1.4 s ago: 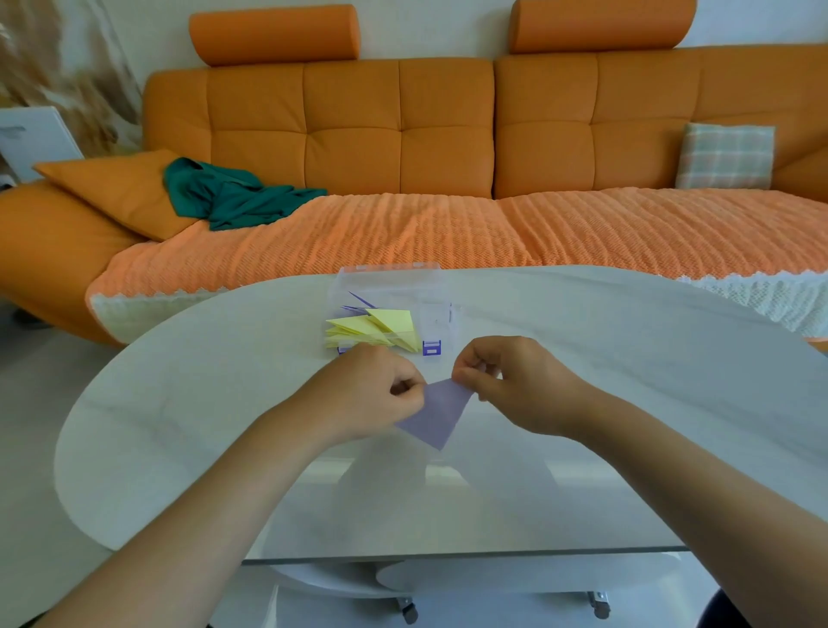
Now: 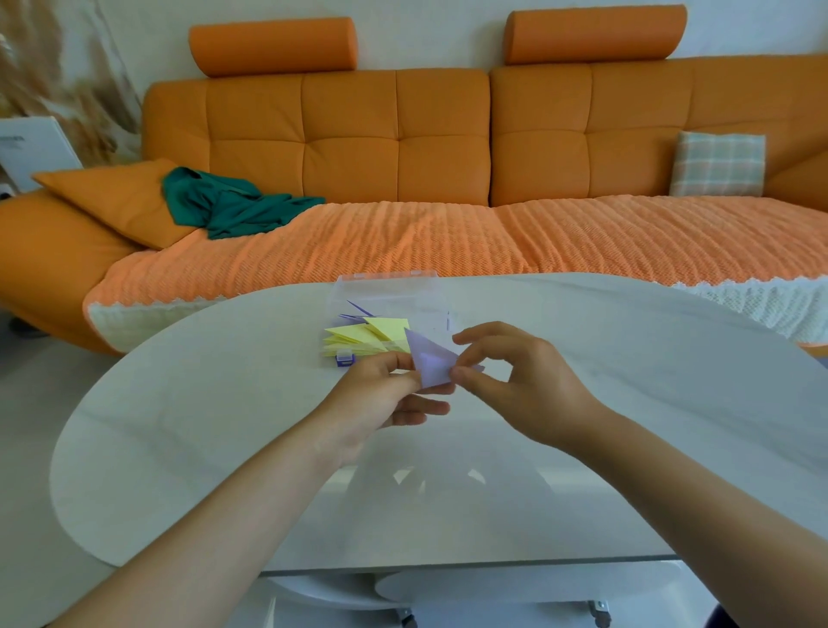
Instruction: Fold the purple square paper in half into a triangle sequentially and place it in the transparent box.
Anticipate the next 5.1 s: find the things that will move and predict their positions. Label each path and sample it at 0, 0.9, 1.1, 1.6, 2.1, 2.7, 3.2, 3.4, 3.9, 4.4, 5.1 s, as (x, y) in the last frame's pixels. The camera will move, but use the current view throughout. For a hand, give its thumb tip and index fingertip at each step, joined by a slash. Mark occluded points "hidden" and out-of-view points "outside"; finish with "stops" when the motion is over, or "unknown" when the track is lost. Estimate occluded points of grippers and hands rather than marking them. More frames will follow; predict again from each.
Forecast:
purple folded paper: (432, 363) (455, 386) (463, 394) (460, 439) (466, 447) (470, 429) (473, 430) (475, 427) (468, 433) (460, 441) (466, 440)
left hand: (443, 367)/(448, 361) (428, 367)/(437, 340) (427, 381)/(435, 366) (431, 427)/(436, 431) (429, 437)/(462, 443) (463, 471)/(476, 447) (471, 491)/(472, 450) (477, 485)/(472, 451) (474, 496)/(479, 455) (474, 466)/(467, 427) (468, 462)/(454, 442)
right hand: (454, 371)/(456, 379) (467, 369)/(467, 380) (469, 377)/(470, 388) (462, 415)/(469, 424) (460, 419)/(460, 421) (464, 433)/(461, 416) (491, 406)/(480, 410) (485, 403)/(477, 407) (474, 428)/(475, 407) (472, 428)/(467, 419) (467, 455)/(457, 429)

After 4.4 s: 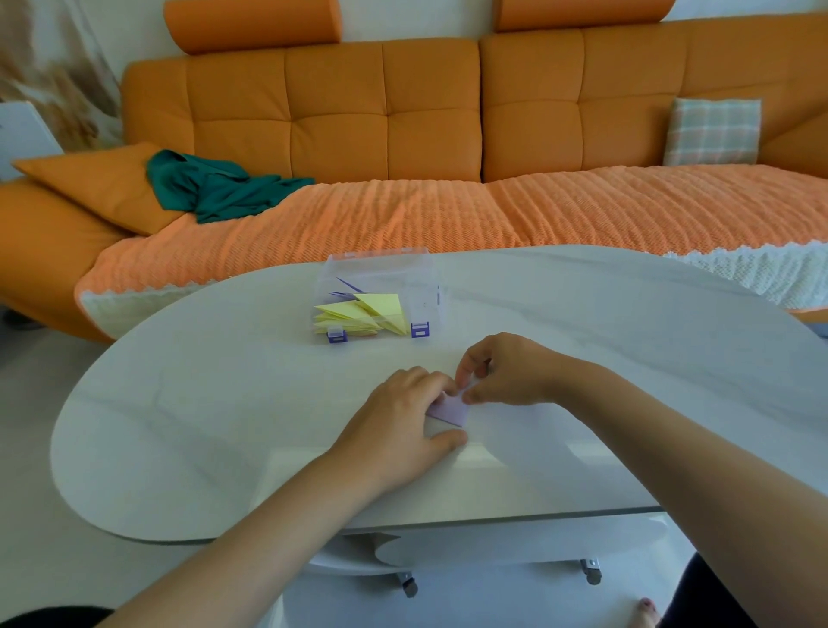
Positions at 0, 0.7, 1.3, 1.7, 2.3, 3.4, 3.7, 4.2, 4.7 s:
purple folded paper: (450, 409) (455, 407) (433, 397) (435, 401) (414, 371) (434, 383) (449, 354) (429, 346) (404, 275)
left hand: (463, 432)/(456, 395) (457, 427)/(444, 410) (427, 371)/(433, 379) (423, 369)/(428, 383) (394, 352)/(405, 368) (418, 361)/(428, 374) (409, 371)/(419, 379) (403, 333)/(406, 339) (370, 306)/(373, 301)
right hand: (462, 396)/(457, 388) (456, 421)/(446, 397) (445, 373)/(445, 379) (445, 366)/(440, 376) (438, 347)/(438, 351) (431, 350)/(430, 358) (452, 320)/(450, 335) (430, 318)/(428, 328) (413, 269)/(419, 268)

